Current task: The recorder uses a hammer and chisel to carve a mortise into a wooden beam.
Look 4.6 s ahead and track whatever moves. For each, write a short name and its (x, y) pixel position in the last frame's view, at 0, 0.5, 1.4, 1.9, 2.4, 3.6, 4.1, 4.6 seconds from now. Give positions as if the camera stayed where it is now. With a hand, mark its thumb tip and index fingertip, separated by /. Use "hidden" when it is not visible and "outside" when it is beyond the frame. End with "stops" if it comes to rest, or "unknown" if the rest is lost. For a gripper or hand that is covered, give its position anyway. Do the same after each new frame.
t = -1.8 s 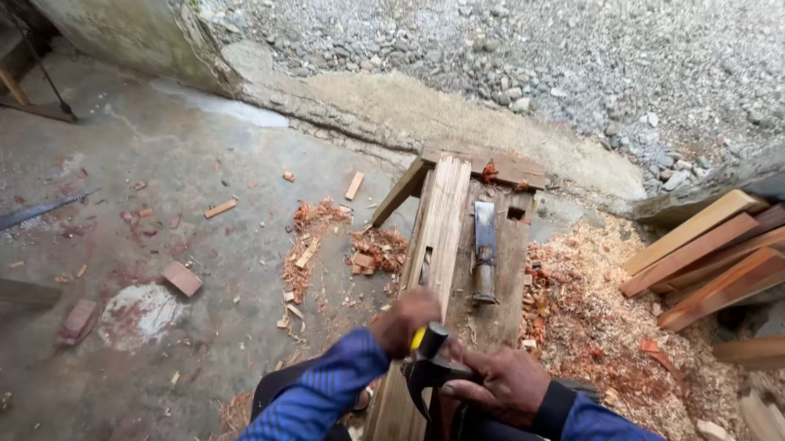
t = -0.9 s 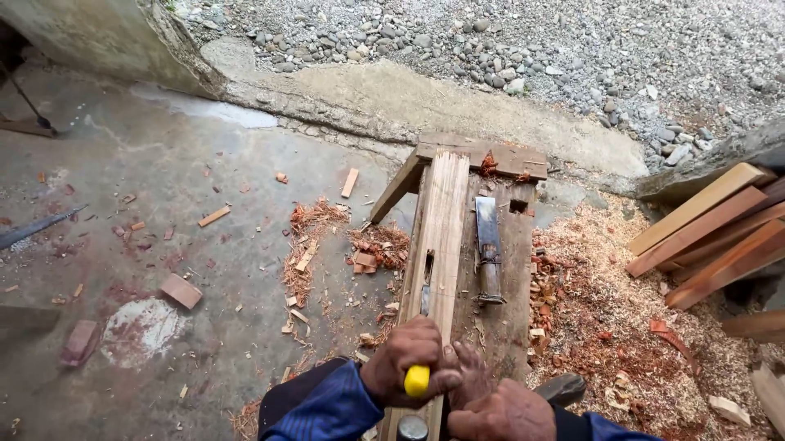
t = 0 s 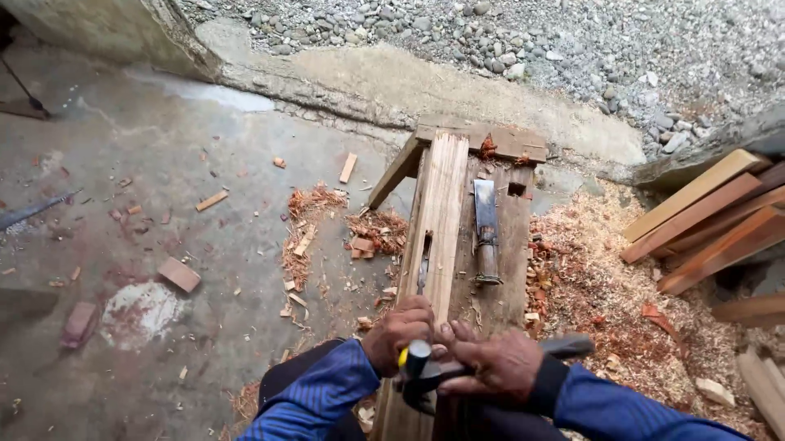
yellow-handled chisel: (404, 355) (408, 356) (436, 364) (433, 287) (426, 361) (455, 224) (425, 372) (402, 370)
black claw hammer: (444, 374) (467, 416) (465, 411) (461, 357) (458, 426) (449, 361) (458, 422) (441, 431)
left hand: (444, 353)/(424, 343) (443, 349)/(423, 342) (473, 361)/(443, 353) (474, 325)/(449, 326) (456, 349)/(440, 346) (488, 230)/(464, 233) (458, 359)/(437, 350) (439, 365)/(419, 355)
right hand: (460, 410)/(470, 383) (456, 419)/(462, 405) (473, 432)/(490, 399) (481, 403)/(487, 375) (465, 433)/(479, 398) (459, 387)/(463, 353) (468, 433)/(486, 406) outside/(470, 408)

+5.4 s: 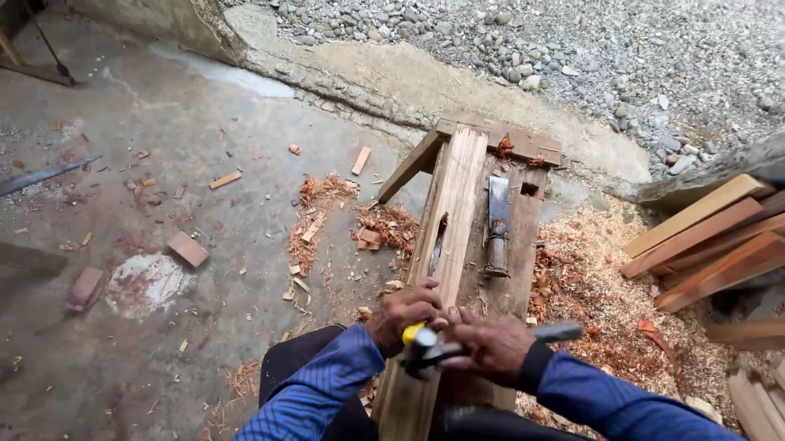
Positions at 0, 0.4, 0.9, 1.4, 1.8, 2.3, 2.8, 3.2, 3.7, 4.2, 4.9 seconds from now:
yellow-handled chisel: (412, 332) (424, 337) (418, 332) (425, 331) (421, 332) (487, 143) (449, 235) (447, 264) (442, 172) (471, 183) (462, 241)
black claw hammer: (446, 352) (436, 374) (452, 348) (456, 386) (459, 328) (487, 352) (493, 340) (481, 348) (537, 303) (569, 271) (522, 215)
left hand: (448, 330)/(434, 325) (446, 327)/(439, 323) (437, 323)/(439, 314) (444, 321)/(439, 315) (439, 317)/(441, 303) (518, 150)/(495, 163) (455, 251)/(453, 224) (447, 269)/(443, 256) (475, 168)/(468, 178) (505, 178)/(487, 191) (495, 216)/(480, 221)
right hand: (467, 385)/(462, 369) (446, 379)/(461, 351) (459, 366)/(464, 330) (461, 430)/(467, 389) (462, 347)/(467, 326) (494, 369)/(481, 327) (502, 357)/(477, 331) (493, 360)/(470, 356) (541, 322)/(514, 324) (583, 277)/(550, 288) (534, 244)/(536, 236)

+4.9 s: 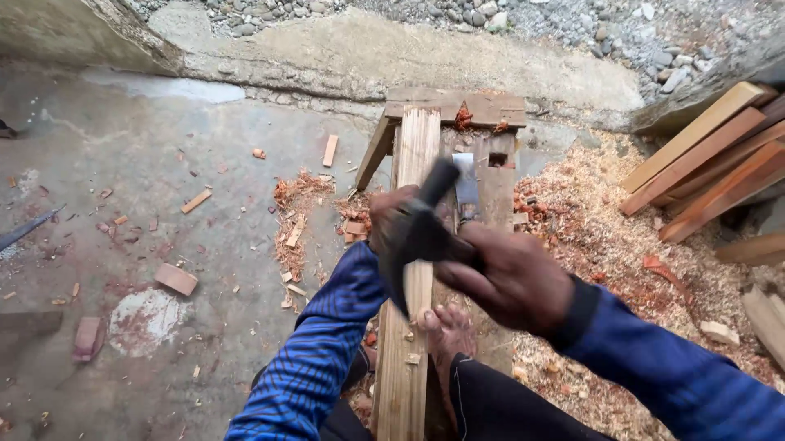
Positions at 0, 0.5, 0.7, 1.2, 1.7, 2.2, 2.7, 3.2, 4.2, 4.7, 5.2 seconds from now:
yellow-handled chisel: (399, 262) (399, 313) (400, 334) (421, 123) (419, 148) (413, 190) (415, 228) (407, 229) (399, 359) (392, 362) (384, 358)
black claw hammer: (439, 243) (437, 246) (472, 265) (496, 285) (508, 278) (505, 287) (512, 262) (448, 255) (410, 402) (458, 403) (420, 387)
left hand: (437, 219)/(424, 225) (442, 235)/(435, 235) (441, 321)/(416, 322) (450, 116)/(431, 139) (461, 154)/(437, 168) (454, 193)/(431, 201) (452, 226)/(430, 232) (438, 228)/(421, 234) (428, 347)/(406, 348) (425, 347)/(401, 347) (416, 338)/(397, 337)
right hand: (453, 280)/(462, 261) (444, 265)/(464, 273) (474, 287)/(455, 287) (512, 290)/(484, 312) (524, 288)/(494, 302) (520, 304)/(491, 315) (530, 290)/(502, 278) (456, 278)/(473, 291) (436, 399)/(445, 381) (426, 404)/(428, 359) (428, 402)/(428, 364)

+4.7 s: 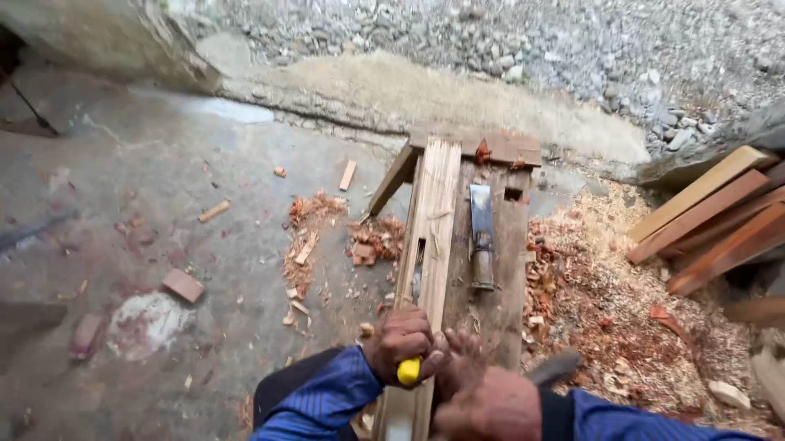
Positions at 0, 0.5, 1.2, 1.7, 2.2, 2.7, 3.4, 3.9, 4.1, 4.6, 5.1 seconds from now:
yellow-handled chisel: (408, 369) (400, 364) (403, 361) (406, 366) (401, 359) (401, 319) (411, 345) (410, 352) (413, 347) (416, 345) (410, 338)
black claw hammer: (472, 414) (433, 399) (442, 414) outside outside (417, 370) (416, 370) (457, 357) (490, 433) (458, 422) (424, 376)
left hand: (441, 356)/(418, 354) (434, 346)/(414, 344) (430, 364)/(409, 355) (442, 359)/(417, 354) (435, 350)/(412, 346) (420, 342)/(413, 332) (425, 344)/(418, 334) (438, 347)/(430, 331) (442, 344)/(421, 332) (442, 340)/(425, 330) (435, 334)/(419, 327)
right hand: (440, 412)/(443, 369) (440, 414)/(441, 378) (456, 434)/(468, 410) outside/(454, 438) (437, 440)/(444, 407) (423, 397)/(434, 370) (422, 396)/(436, 374) (488, 385)/(502, 352) outside (471, 421)/(460, 404) (438, 399)/(456, 378)

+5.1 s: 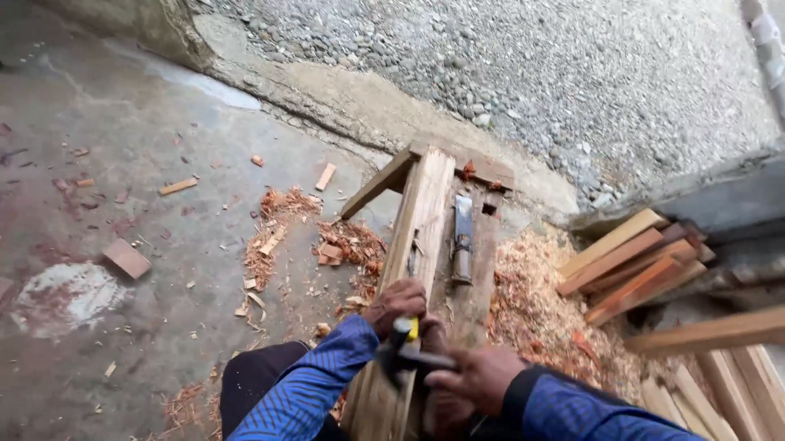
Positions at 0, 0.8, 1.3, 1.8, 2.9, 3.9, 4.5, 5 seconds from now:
yellow-handled chisel: (412, 326) (411, 332) (413, 333) (455, 175) (470, 297) (472, 239) (462, 230) (444, 295)
black claw hammer: (423, 361) (474, 409) (452, 359) (544, 286) (529, 287) (546, 271) (653, 262) (528, 264)
left hand: (436, 323)/(421, 316) (440, 326)/(419, 318) (435, 326)/(421, 320) (479, 176)/(457, 190) (465, 294)/(470, 289) (497, 236)/(477, 243) (482, 232)/(466, 235) (479, 286)/(451, 290)
right hand: (438, 382)/(452, 366) (458, 427)/(459, 415) (458, 374)/(487, 359) (554, 315)/(547, 329) (526, 304)/(505, 315) (544, 291)/(532, 284) (589, 272)/(567, 276) (528, 279)/(504, 291)

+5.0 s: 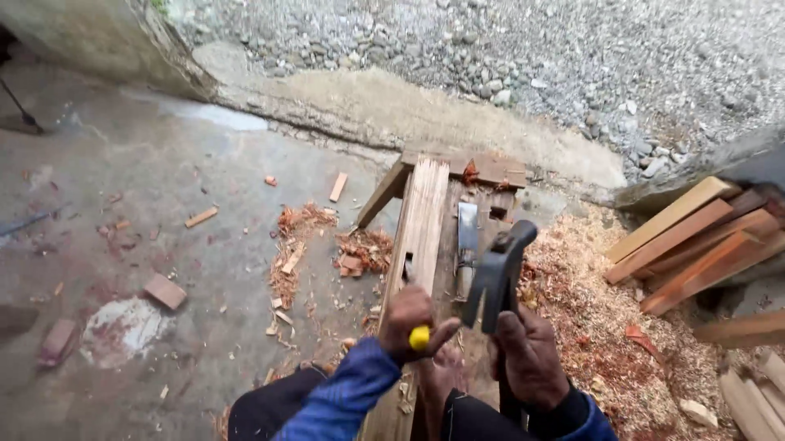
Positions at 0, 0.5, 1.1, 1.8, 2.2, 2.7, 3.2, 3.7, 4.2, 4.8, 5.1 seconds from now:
yellow-handled chisel: (420, 336) (442, 219) (417, 245) (421, 246) (422, 277) (432, 190) (438, 202) (432, 255) (412, 377) (411, 408) (420, 417)
black claw hammer: (507, 300) (545, 331) (498, 257) (470, 256) (553, 340) (526, 354) (516, 337) (528, 314) (463, 364) outside outside
left hand: (457, 324)/(428, 330) (480, 240)/(450, 251) (445, 241)/(431, 251) (450, 246)/(435, 250) (456, 275)/(430, 279) (459, 193)/(443, 210) (468, 205)/(446, 220) (466, 264)/(440, 261) (449, 374)/(435, 362) (440, 401)/(426, 391) (455, 407)/(429, 398)
right hand: (504, 321)/(484, 329) (551, 360)/(527, 369) (502, 303)/(502, 303) (487, 298)/(475, 273) (554, 356)/(538, 363) (529, 372)/(507, 383) (519, 353)/(498, 358) (530, 343)/(504, 320) (460, 399)/(458, 380) outside outside

